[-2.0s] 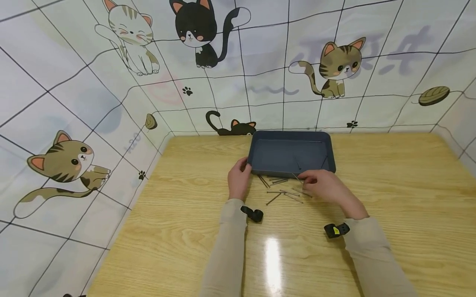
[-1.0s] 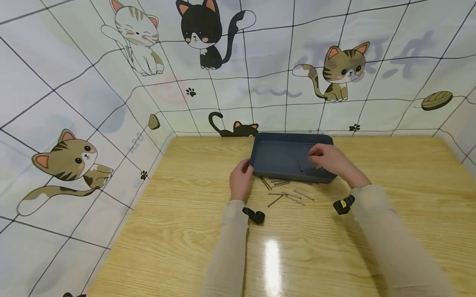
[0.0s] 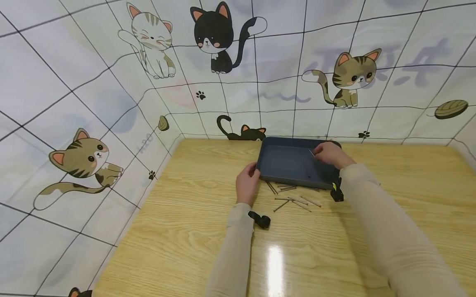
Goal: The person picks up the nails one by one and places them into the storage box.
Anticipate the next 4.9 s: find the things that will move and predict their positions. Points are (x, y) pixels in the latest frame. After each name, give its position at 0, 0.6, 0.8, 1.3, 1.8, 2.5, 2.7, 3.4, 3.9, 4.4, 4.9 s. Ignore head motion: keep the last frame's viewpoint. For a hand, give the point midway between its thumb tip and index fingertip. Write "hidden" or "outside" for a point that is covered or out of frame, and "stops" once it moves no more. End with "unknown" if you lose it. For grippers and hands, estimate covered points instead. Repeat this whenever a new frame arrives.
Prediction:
thin steel nail: (312, 153) (313, 159) (313, 159) (315, 161) (318, 163) stops
right hand: (317, 155) (320, 165) (321, 166) (319, 163) (320, 158) (324, 165) (323, 167) (315, 186) (314, 191) (314, 199) (316, 203)

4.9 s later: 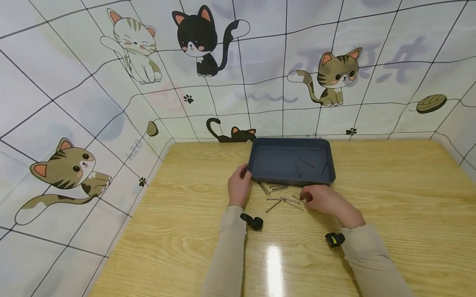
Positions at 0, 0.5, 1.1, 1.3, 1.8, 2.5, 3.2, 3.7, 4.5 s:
thin steel nail: (300, 199) (300, 200) (302, 200) (302, 200) (302, 196) (301, 190) (302, 172) (302, 159) (291, 156)
right hand: (306, 201) (309, 203) (311, 204) (310, 204) (310, 201) (305, 193) (309, 175) (309, 162) (298, 156)

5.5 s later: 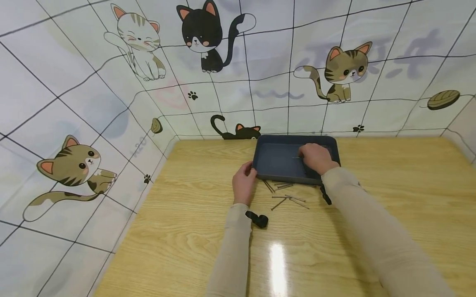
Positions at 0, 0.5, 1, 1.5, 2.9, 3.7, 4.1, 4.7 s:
right hand: (306, 157) (304, 157) (304, 157) (305, 158) (319, 156) (320, 167) (318, 172) (311, 185)

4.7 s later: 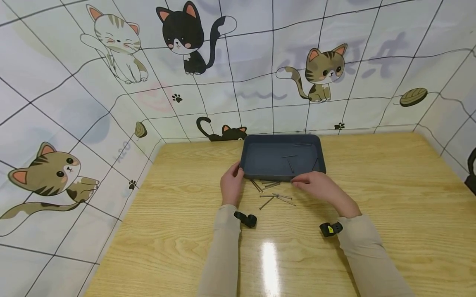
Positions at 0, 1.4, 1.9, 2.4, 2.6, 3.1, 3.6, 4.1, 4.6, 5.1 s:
thin steel nail: hidden (299, 190) (297, 193) (297, 195) (297, 194) (297, 191) (298, 185) (298, 180) (296, 174) (297, 158)
right hand: (296, 183) (302, 193) (303, 195) (303, 197) (302, 196) (303, 192) (302, 187) (302, 184) (299, 175) (301, 158)

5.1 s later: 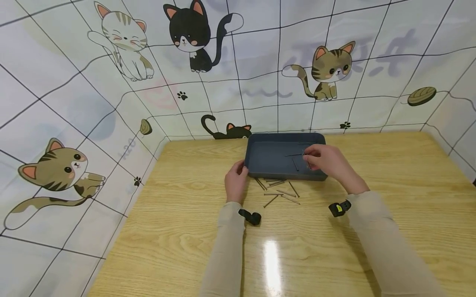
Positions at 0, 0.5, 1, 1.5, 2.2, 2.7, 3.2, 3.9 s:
thin steel nail: (303, 157) (304, 147) (305, 146) (302, 149) (302, 151) (302, 152) (302, 152) (306, 156)
right hand: (306, 156) (310, 149) (310, 145) (307, 150) stops

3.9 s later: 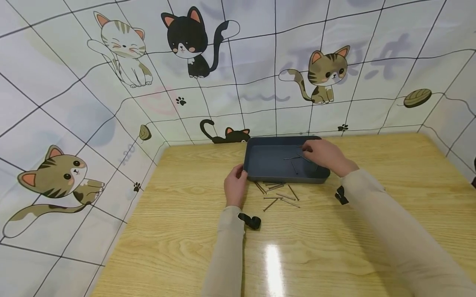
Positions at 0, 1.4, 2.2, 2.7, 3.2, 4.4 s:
right hand: (306, 152) (303, 170) (297, 188) (293, 196) (296, 197) (299, 200)

